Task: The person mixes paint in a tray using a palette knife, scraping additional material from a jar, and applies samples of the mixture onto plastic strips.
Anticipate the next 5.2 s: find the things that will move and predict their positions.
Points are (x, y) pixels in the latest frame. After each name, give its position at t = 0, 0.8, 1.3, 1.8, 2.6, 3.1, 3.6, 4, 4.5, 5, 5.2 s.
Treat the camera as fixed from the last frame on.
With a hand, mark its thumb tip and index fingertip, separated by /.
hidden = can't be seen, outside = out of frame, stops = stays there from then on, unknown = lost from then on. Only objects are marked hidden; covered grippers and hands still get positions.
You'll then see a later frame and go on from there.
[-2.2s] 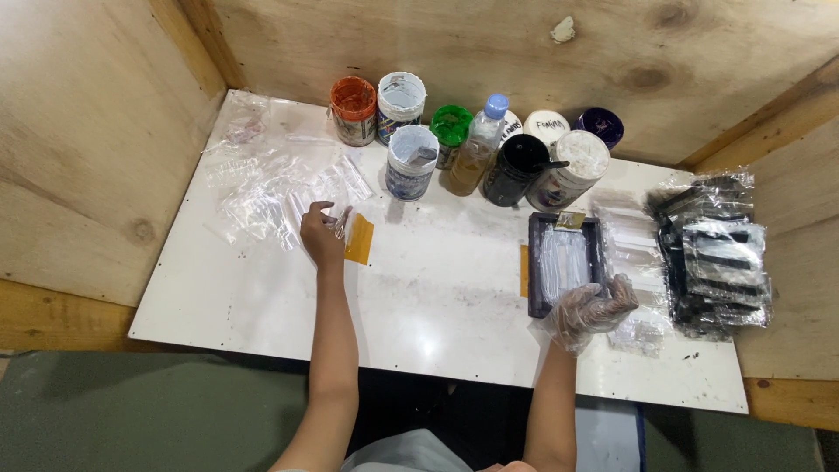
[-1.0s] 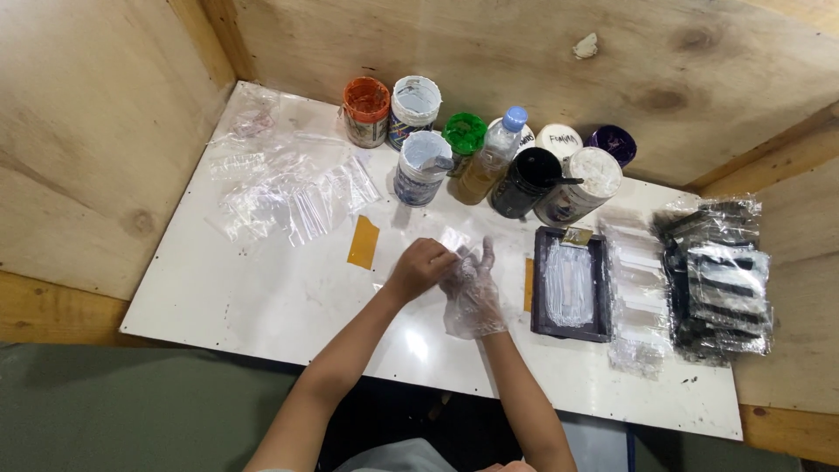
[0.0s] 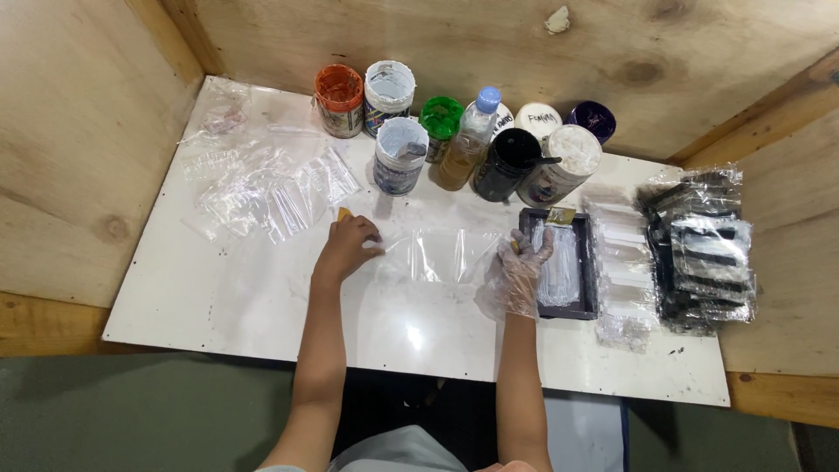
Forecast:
left hand: (380, 253)/(379, 240) (370, 235)/(365, 221) (370, 239)/(362, 224) (371, 239)/(362, 220) (468, 269)/(474, 258) (481, 274)/(486, 259) (481, 281)/(486, 266) (482, 281)/(487, 265) (514, 271)/(516, 251) (532, 268)/(518, 242) (531, 266)/(518, 238)
right hand: (500, 243)/(547, 232) (495, 249)/(538, 224) (494, 250)/(535, 223) (502, 243)/(539, 222) (563, 251)/(599, 253) (558, 251)/(596, 253) (554, 253)/(587, 254) (553, 253)/(581, 251) (560, 257)/(584, 253) (601, 276)/(624, 276) (607, 281)/(633, 286)

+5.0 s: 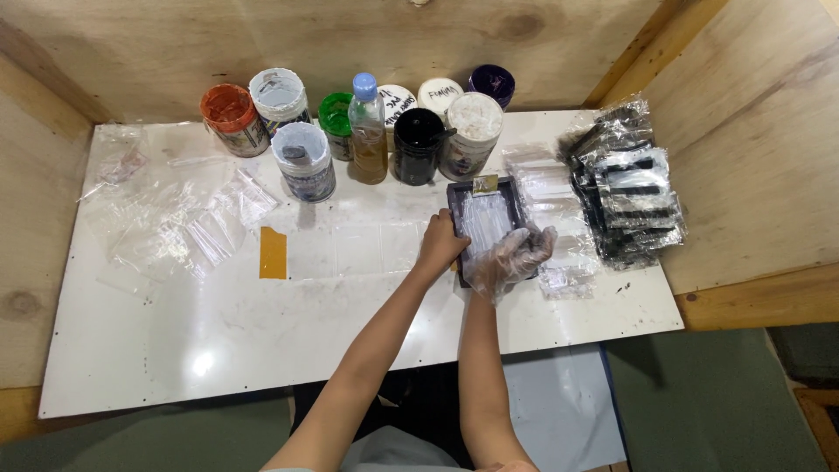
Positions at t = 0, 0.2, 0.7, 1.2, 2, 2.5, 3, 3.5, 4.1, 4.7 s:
dark rectangular screen frame tray: (490, 231) (489, 230) (449, 240) (442, 252) (441, 255) (437, 261) stops
open jar of pale blue-white paint: (304, 163) (304, 163) (304, 163) (304, 163) (304, 163) (304, 163) (313, 171) (323, 186) (332, 202) (340, 208)
long palette knife: (295, 153) (295, 153) (295, 153) (295, 153) (295, 153) (295, 153) (295, 153) (331, 214) (324, 239) (335, 245)
small yellowish squeegee: (485, 184) (485, 183) (450, 187) (438, 203) (435, 210) stops
left hand: (468, 239)/(450, 217) (465, 237)/(449, 213) (424, 245)/(410, 216) (415, 259)/(400, 234) (414, 263)/(399, 237) (389, 240)/(354, 214) (337, 198)/(270, 156) (339, 218)/(300, 170) (346, 222)/(308, 182) (347, 225)/(323, 189)
right hand: (527, 231)/(548, 226) (534, 234)/(558, 233) (557, 244)/(584, 244) (547, 240)/(573, 239) (543, 238)/(566, 235) (539, 237)/(562, 231) (516, 234)/(525, 226) (362, 258)/(388, 220) (344, 263)/(340, 242) (344, 251)/(359, 241)

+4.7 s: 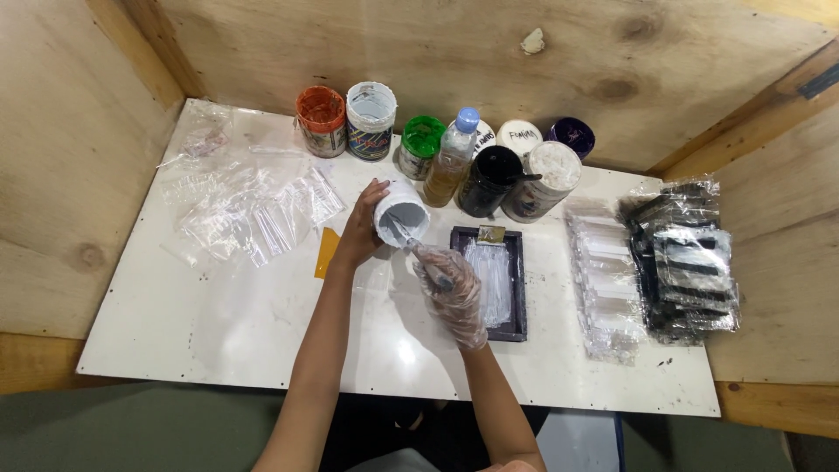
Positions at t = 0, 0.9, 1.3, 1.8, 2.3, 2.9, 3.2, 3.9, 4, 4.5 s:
open jar of pale blue-white paint: (400, 215) (403, 217) (406, 221) (406, 221) (402, 218) (402, 216) (402, 217) (401, 210) (392, 198) (369, 175)
long palette knife: (418, 252) (418, 265) (434, 258) (423, 249) (429, 245) (437, 263) (447, 259) (508, 249) (535, 255) (564, 268)
left hand: (400, 232)/(389, 193) (400, 231)/(392, 198) (397, 230)/(398, 202) (397, 229)/(397, 201) (397, 229)/(395, 198) (395, 229)/(397, 200) (394, 228)/(398, 202) (396, 229)/(389, 187) (398, 227)/(375, 176) (385, 206)/(340, 160)
right hand: (401, 258)/(420, 251) (420, 297)/(420, 277) (431, 269)/(424, 255) (413, 252)/(407, 236) (421, 245)/(414, 233) (434, 262)/(428, 256) (455, 260)/(459, 258) (558, 237)/(559, 241) (596, 250)/(594, 247) (619, 263)/(618, 260)

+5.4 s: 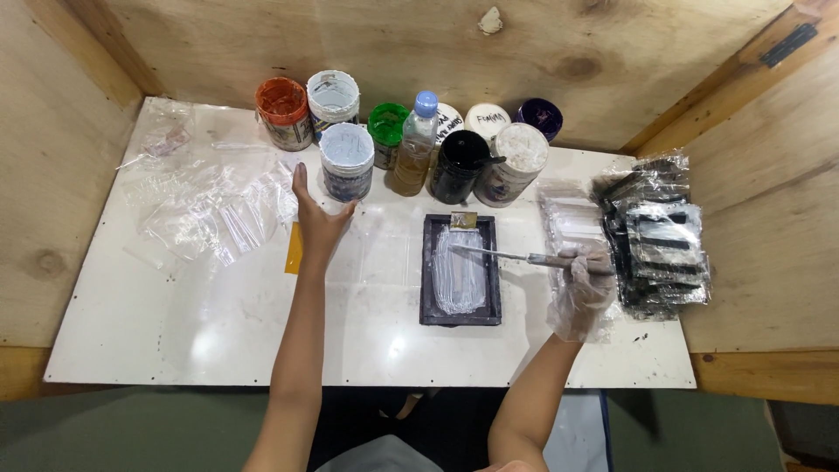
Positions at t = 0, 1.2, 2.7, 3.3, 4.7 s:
long palette knife: (535, 258) (531, 270) (412, 177) (372, 159) (383, 151)
left hand: (351, 203)/(297, 164) (356, 212)/(304, 178) (357, 219)/(316, 187) (359, 222)/(321, 189) (436, 298)/(438, 246)
right hand: (578, 250)/(578, 252) (585, 295)/(594, 285) (464, 189)/(468, 196) (375, 154)/(381, 134) (477, 228)/(470, 218)

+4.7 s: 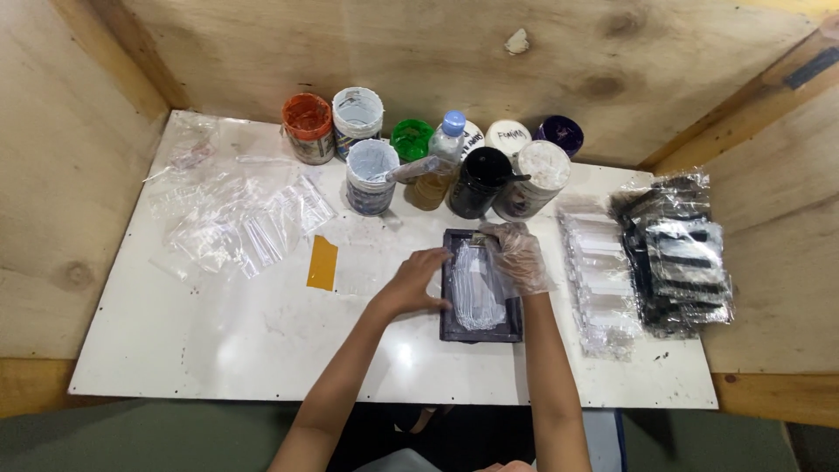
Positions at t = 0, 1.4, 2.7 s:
small yellowish squeegee: (485, 239) (469, 298) (472, 286)
left hand: (447, 309)/(449, 257) (441, 322)/(440, 252) (433, 319)/(434, 249)
right hand: (488, 240)/(481, 230) (476, 311)/(466, 298) (476, 292)/(467, 293)

